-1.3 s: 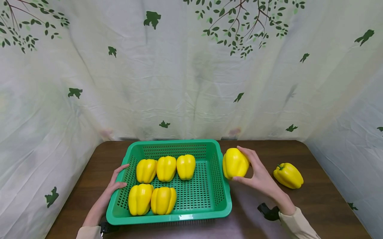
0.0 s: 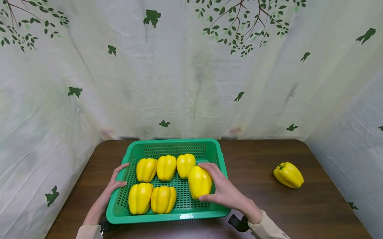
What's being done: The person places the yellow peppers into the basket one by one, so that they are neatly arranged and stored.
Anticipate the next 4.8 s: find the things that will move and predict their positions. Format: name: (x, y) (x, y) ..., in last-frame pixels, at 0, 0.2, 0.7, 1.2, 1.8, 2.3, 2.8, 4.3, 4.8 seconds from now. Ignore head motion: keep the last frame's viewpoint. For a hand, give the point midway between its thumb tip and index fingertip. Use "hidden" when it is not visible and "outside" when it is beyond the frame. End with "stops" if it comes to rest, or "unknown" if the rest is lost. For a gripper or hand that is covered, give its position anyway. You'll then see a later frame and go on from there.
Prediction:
yellow bell pepper: (200, 183) (196, 184) (190, 188) (186, 192) (186, 195) (186, 196) (188, 196) stops
right hand: (192, 181) (188, 182) (182, 186) (178, 190) (177, 192) (177, 193) (180, 190) (244, 163) (265, 161)

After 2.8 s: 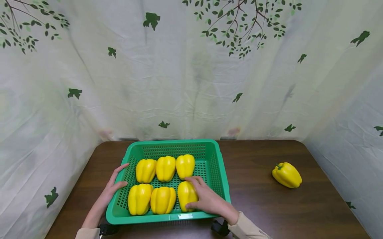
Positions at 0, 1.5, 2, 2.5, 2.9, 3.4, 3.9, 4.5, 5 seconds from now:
yellow bell pepper: (287, 175) (287, 175) (287, 175) (287, 175) (286, 175) (283, 174) (263, 171) (250, 174) (248, 173)
right hand: (179, 191) (242, 163) (263, 161) (280, 162) (279, 168) (276, 169) (256, 167) (242, 169) (242, 172)

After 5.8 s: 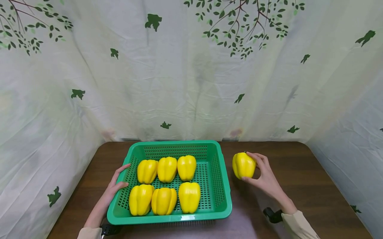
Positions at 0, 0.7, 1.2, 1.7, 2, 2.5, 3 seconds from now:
yellow bell pepper: (244, 166) (227, 161) (211, 167) (206, 171) (205, 173) (204, 179) (204, 178)
right hand: (239, 165) (223, 161) (206, 167) (200, 170) (198, 171) stops

